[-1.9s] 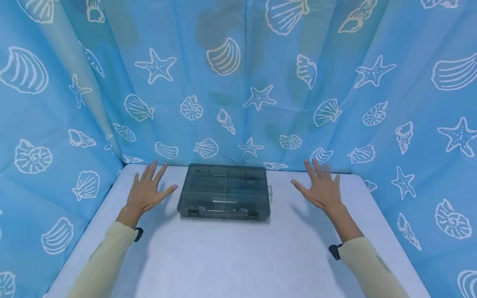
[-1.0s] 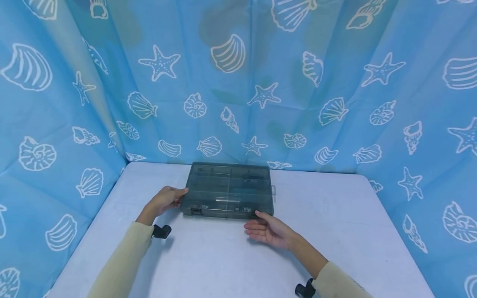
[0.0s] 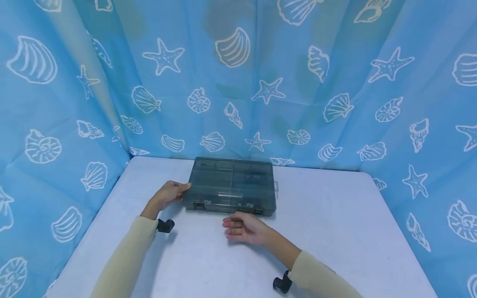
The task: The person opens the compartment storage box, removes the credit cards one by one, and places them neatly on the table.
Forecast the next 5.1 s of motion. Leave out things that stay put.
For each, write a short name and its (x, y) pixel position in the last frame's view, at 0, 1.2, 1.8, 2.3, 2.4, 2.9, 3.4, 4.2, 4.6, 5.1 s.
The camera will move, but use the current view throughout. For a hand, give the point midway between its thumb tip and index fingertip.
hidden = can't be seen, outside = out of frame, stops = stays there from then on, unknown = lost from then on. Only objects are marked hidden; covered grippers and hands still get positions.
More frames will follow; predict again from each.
translucent gray storage box lid: (232, 182) (232, 182) (231, 182) (231, 173) (232, 163) (235, 143) stops
left hand: (196, 185) (194, 185) (195, 183) (188, 166) (185, 157) (191, 133) (194, 134) (192, 191) (193, 196) (192, 196)
right hand: (231, 215) (200, 210) (273, 194) (279, 178) (283, 168) (285, 135) (285, 134) (259, 172) (256, 174) (258, 169)

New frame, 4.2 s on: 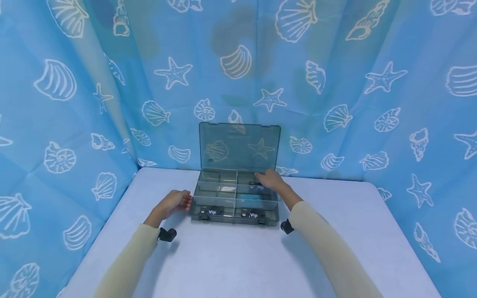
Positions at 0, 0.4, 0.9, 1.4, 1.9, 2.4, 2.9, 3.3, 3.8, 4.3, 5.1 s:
black VIP card: (258, 187) (256, 186) (250, 185) (248, 182) (251, 177) (280, 175) (290, 188) stops
right hand: (262, 177) (258, 179) (261, 175) (260, 174) (263, 172) (292, 173) (302, 185) (299, 189) (297, 189) (267, 184) (259, 190)

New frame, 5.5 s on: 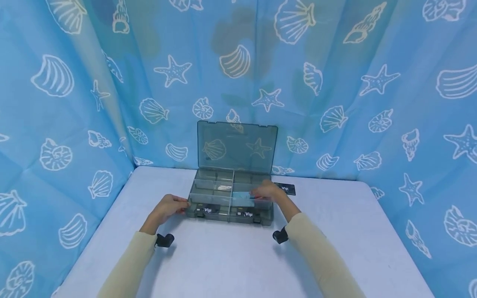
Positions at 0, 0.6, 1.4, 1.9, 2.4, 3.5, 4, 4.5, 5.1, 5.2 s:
teal VIP card: (243, 198) (245, 192) (293, 190) (289, 201) stops
right hand: (257, 189) (259, 188) (306, 184) (302, 195) (297, 196) (295, 196) (292, 189) (259, 207) (256, 203) (255, 202)

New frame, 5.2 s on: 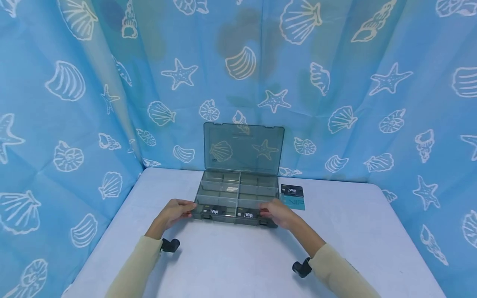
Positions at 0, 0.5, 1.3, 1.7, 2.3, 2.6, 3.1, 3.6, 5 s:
black VIP card: (249, 214) (248, 211) (276, 208) (298, 213) (294, 217) stops
right hand: (261, 204) (258, 204) (290, 201) (308, 208) (303, 213) (303, 213) (304, 212) (297, 203) (224, 198)

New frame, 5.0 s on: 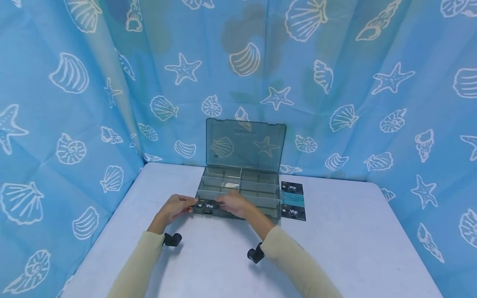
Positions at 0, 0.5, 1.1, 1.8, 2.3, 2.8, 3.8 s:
black VIP card: (209, 205) (207, 202) (207, 201) (241, 193) (279, 205) (295, 219) hidden
right hand: (225, 194) (220, 195) (218, 196) (255, 189) (292, 202) (308, 216) unknown

